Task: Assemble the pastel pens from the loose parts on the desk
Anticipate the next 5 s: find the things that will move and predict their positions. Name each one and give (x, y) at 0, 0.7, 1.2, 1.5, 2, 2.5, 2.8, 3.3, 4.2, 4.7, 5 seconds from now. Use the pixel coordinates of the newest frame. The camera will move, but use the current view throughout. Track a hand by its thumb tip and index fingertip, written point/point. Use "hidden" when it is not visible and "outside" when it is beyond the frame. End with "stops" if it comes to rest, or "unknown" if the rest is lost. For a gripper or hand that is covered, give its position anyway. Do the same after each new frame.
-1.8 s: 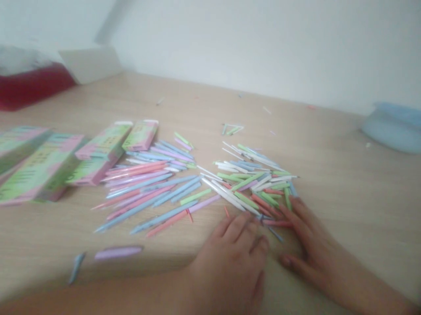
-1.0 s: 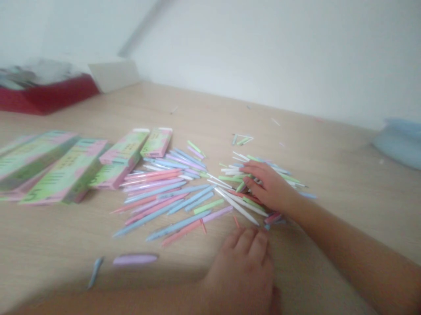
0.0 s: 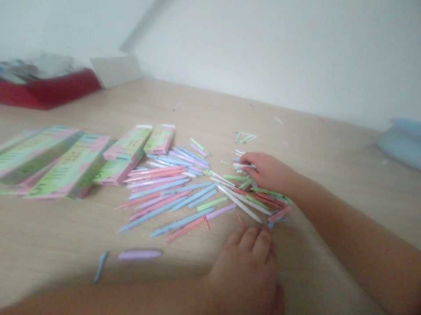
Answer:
short white pen cap piece: (245, 166) (278, 234) (293, 261) (309, 302) (305, 305) (313, 312) (296, 277) (301, 289) (304, 299) (301, 298) (293, 286)
white pen barrel: (241, 206) (241, 206) (241, 206) (241, 206) (237, 186) (256, 185) (266, 214) (252, 222) stops
blue pen cap piece: hidden hidden (287, 251) (276, 234) (273, 228) (270, 222) stops
left hand: (287, 286)/(274, 246) (287, 275)/(273, 243) (273, 252)/(281, 254) (290, 296)/(297, 296) (294, 310)/(293, 299) (305, 296)/(282, 287) (287, 276)/(284, 272) (303, 305)/(305, 290) outside/(296, 301) outside/(293, 308) outside/(294, 313)
right hand: (244, 167)/(239, 167) (277, 238)/(271, 233) (282, 284)/(270, 220) (263, 239)/(250, 213) (256, 196)/(244, 183) (275, 194)/(269, 193) (277, 222)/(275, 220) (245, 184)/(237, 182) (241, 189)/(234, 189) (225, 168)/(220, 170) (214, 169)/(216, 173)

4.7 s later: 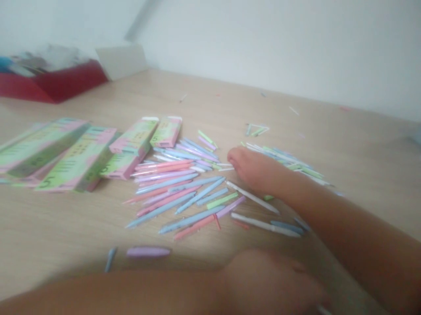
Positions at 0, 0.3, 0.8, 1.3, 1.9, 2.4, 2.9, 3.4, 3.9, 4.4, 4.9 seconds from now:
short white pen cap piece: (324, 310) (314, 295) (300, 274) (288, 256) (294, 259) (300, 263) (300, 263) (300, 263) (300, 263) (288, 298) (296, 237)
small white pen plunger: hidden hidden hidden hidden hidden hidden (300, 245) (301, 250) outside (313, 302) (309, 298)
left hand: outside outside (303, 303)/(294, 294) (283, 259)/(286, 261) (292, 257)/(299, 260) (289, 252)/(300, 256) (293, 251)/(294, 254) (289, 250)/(290, 255) (286, 233)/(277, 240) (291, 239)/(284, 249) (282, 232)/(284, 237)
right hand: (235, 163)/(229, 165) (224, 164)/(225, 168) (219, 165)/(225, 165) (314, 251)/(316, 269) (323, 277)/(309, 279) (307, 251)/(296, 256) (298, 246)/(288, 245) (306, 256)/(294, 253) outside (307, 308)/outside (304, 309)/outside

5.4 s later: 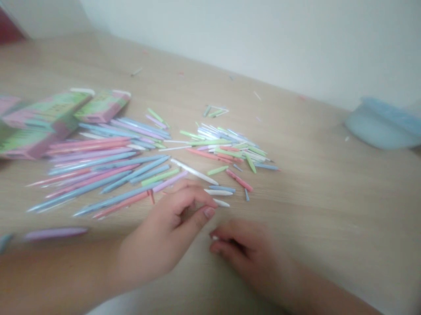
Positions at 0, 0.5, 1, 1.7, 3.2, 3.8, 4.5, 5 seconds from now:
small white pen plunger: (215, 238) (221, 220) (221, 218) (223, 216) (224, 220) (221, 223) (224, 219) (222, 223)
left hand: (211, 209)/(214, 214) (209, 203)/(205, 215) (211, 206)/(205, 219) (212, 207)/(205, 223) (213, 213)/(209, 226) (212, 215)/(207, 227) (216, 222)/(221, 226) (209, 223)/(213, 231)
right hand: (210, 246)/(212, 250) (215, 227)/(223, 229) (218, 225)/(222, 228) (222, 221)/(227, 230) (229, 222)/(230, 221) (232, 227)/(227, 233) (233, 224)/(229, 220) (229, 228)/(223, 230)

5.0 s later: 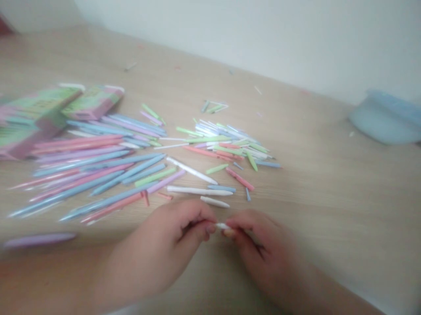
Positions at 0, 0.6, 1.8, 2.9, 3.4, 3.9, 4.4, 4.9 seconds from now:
small white pen plunger: (222, 226) (221, 225) (197, 228) stops
left hand: (208, 225)/(212, 234) (213, 223)/(216, 232) (219, 240)/(216, 247) (208, 243)/(206, 245) (205, 250)/(202, 250) (202, 251)/(203, 251) (199, 252)/(204, 252) (212, 245)/(209, 249)
right hand: (230, 230)/(223, 233) (228, 231)/(222, 236) (227, 244)/(234, 253) (215, 237)/(221, 247) (213, 241)/(217, 251) (217, 248)/(219, 258) (221, 245)/(224, 256) (229, 244)/(233, 255)

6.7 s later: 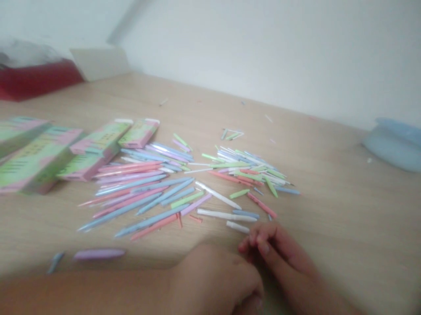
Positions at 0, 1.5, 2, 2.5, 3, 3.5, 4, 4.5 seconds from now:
white pen barrel: (226, 215) (226, 215) (228, 224) (230, 234) (233, 246) (225, 231) (224, 231) (227, 236)
white pen barrel: hidden (224, 150) (240, 229) (230, 248) (233, 257) stops
left hand: (249, 310)/outside (235, 263)/(244, 236) (229, 219)/(224, 208) (233, 234)/(239, 216) (235, 236)/(238, 208) (228, 233)/(238, 207) (229, 231)/(239, 214) (233, 240)/(242, 218)
right hand: (259, 236)/(254, 248) (230, 160)/(230, 160) (252, 245)/(256, 247) (250, 255)/(237, 247) (251, 270)/(246, 240) outside outside/(205, 308) outside/(228, 301)

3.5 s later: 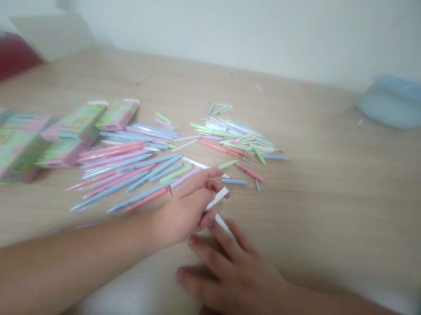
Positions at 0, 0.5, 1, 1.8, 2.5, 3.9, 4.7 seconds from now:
white pen barrel: (216, 199) (216, 199) (220, 201) (206, 194) (208, 192) hidden (214, 204)
small white pen plunger: hidden hidden hidden hidden (227, 230) (225, 221) (239, 205)
left hand: (215, 197)/(224, 175) (216, 196)/(226, 181) (219, 201)/(228, 183) (237, 240)/(237, 179) (222, 224)/(231, 180) (216, 205)/(230, 192) (228, 203)/(233, 204)
right hand: (198, 311)/(181, 272) (208, 274)/(200, 257) (219, 260)/(215, 247) (216, 234)/(209, 239) (214, 235)/(214, 248) (224, 225)/(220, 232) (241, 211)/(231, 201)

